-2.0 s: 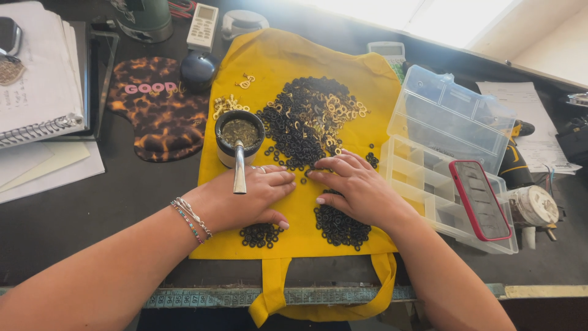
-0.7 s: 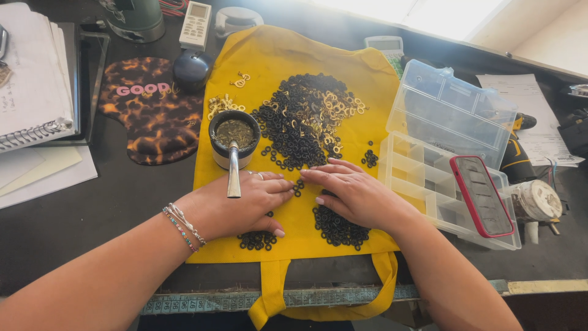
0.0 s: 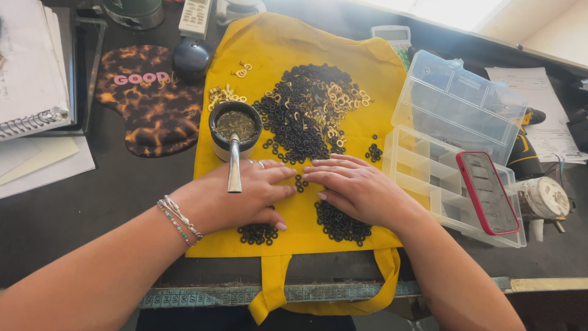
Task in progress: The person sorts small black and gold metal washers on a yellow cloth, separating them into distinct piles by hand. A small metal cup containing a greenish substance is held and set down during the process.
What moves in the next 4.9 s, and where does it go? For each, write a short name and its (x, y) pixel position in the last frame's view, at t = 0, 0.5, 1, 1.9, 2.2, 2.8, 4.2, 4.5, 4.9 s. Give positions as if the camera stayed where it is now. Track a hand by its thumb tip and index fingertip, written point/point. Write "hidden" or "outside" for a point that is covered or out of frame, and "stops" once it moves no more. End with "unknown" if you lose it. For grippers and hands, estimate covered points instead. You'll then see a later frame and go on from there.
left hand: (287, 231)/(290, 190) (280, 212)/(276, 165) (287, 208)/(278, 154) (282, 222)/(284, 173) (281, 229)/(284, 180) (282, 232)/(283, 186) (278, 196)/(279, 173) (273, 195)/(269, 181) (257, 179)/(260, 180)
right hand: (319, 196)/(306, 179) (323, 219)/(314, 208) (349, 171)/(345, 163) (330, 190)/(315, 179) (330, 194)/(315, 185) (323, 194)/(310, 186) (316, 193)/(304, 180) (317, 196)/(300, 183) (299, 211)/(280, 190)

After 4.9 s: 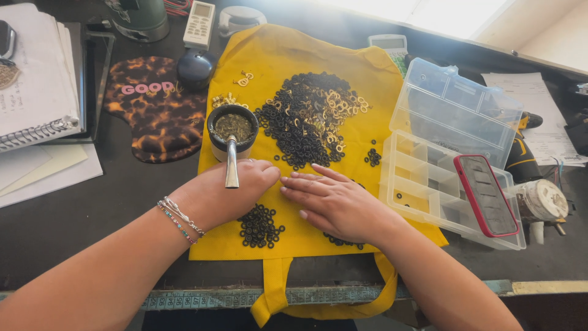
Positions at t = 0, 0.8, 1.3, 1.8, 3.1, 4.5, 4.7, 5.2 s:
left hand: (259, 183)/(263, 185) (290, 206)/(291, 164) (293, 216)/(297, 180) (290, 221)/(291, 186) (277, 205)/(277, 172) (284, 206)/(285, 175) (284, 206)/(284, 177) (228, 200)/(206, 198)
right hand: (300, 214)/(282, 193) (325, 231)/(318, 215) (339, 175)/(336, 168) (316, 194)/(308, 184) (311, 207)/(302, 198) (343, 183)/(352, 189) (343, 180)/(347, 184) (340, 176)/(339, 171)

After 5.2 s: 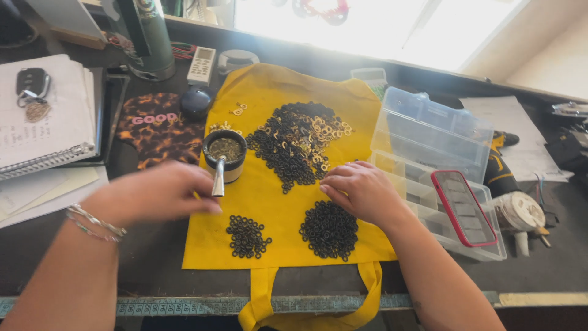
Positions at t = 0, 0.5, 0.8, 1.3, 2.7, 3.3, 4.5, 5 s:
mate cup with metal straw: (225, 154) (225, 155) (229, 153) (266, 207) (252, 204) (250, 194) (225, 160) (225, 159)
left hand: (219, 213)/(200, 211) (243, 178)/(217, 106) (247, 175)/(227, 122) (290, 237)/(273, 171) (268, 221)/(258, 164) (271, 217)/(253, 150) (240, 181)/(226, 115) (241, 180)/(228, 116)
right hand: (321, 190)/(321, 187) (314, 191)/(319, 188) (313, 192)/(319, 190) (312, 197)/(315, 194) (312, 201)/(314, 193) (313, 198)/(313, 192) (329, 186)/(326, 182) (328, 186)/(330, 185)

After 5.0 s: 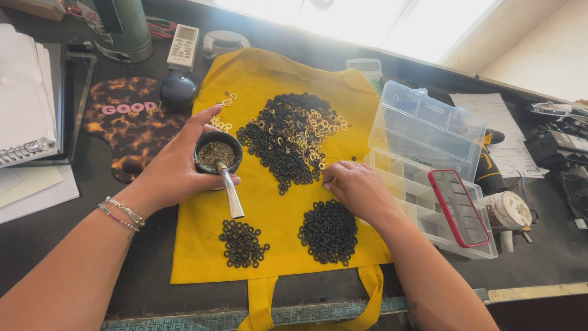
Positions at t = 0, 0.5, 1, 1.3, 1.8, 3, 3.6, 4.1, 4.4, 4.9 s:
right hand: (326, 185)/(327, 183) (326, 183)/(318, 180) (326, 182)/(323, 180) (325, 190)/(320, 189) (342, 193)/(327, 203) (321, 194)/(299, 190) (324, 195)/(282, 185) (342, 177)/(328, 178) (337, 183)/(327, 173) (340, 175)/(327, 168)

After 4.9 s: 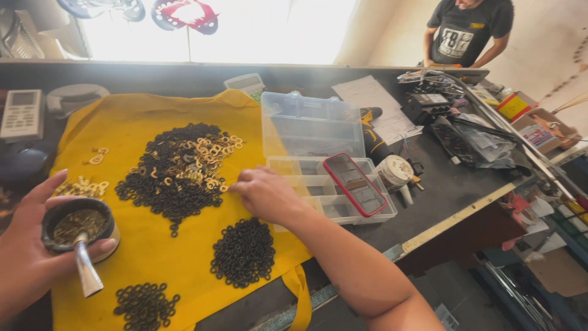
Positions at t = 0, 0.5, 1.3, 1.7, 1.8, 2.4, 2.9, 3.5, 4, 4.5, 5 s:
mate cup with metal straw: (81, 230) (79, 231) (82, 229) (84, 232) (86, 232) (98, 236) (100, 236) (100, 235) (110, 237) stops
left hand: (108, 250)/(64, 176) (106, 251)/(64, 176) (120, 248)/(92, 202) (123, 248)/(89, 203) (124, 249)/(92, 202) (141, 256)/(110, 203) (143, 254)/(110, 202) (142, 252)/(110, 205) (141, 257)/(124, 208) (139, 256)/(125, 201) (140, 258)/(128, 208)
right hand: (240, 195)/(227, 192) (241, 201)/(225, 190) (241, 206)/(228, 192) stops

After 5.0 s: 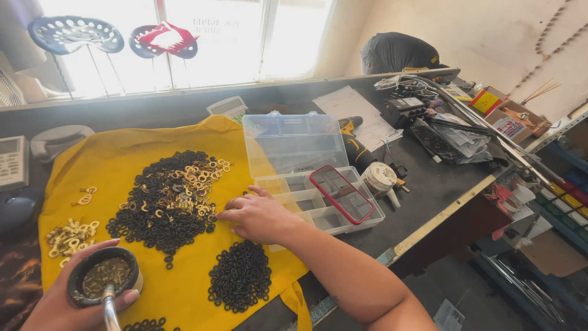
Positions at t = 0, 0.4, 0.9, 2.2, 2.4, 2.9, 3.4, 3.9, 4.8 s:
mate cup with metal straw: (107, 278) (105, 279) (105, 280) (107, 279) (107, 279) (107, 280) (107, 278) (107, 277) (120, 284)
left hand: (135, 293)/(120, 244) (137, 291)/(124, 255) (136, 293)/(115, 258) (133, 302)/(120, 254) (134, 305)/(119, 252) (135, 304)/(114, 241) (133, 304)/(118, 243) (136, 303)/(114, 251) (153, 311)/(123, 257)

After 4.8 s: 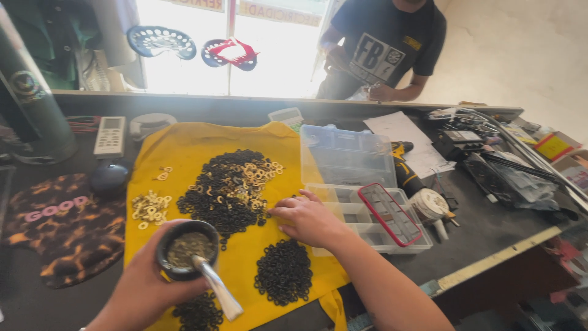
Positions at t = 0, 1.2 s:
mate cup with metal straw: (189, 251) (205, 283)
left hand: (212, 282)/(195, 229) (220, 297)/(223, 260)

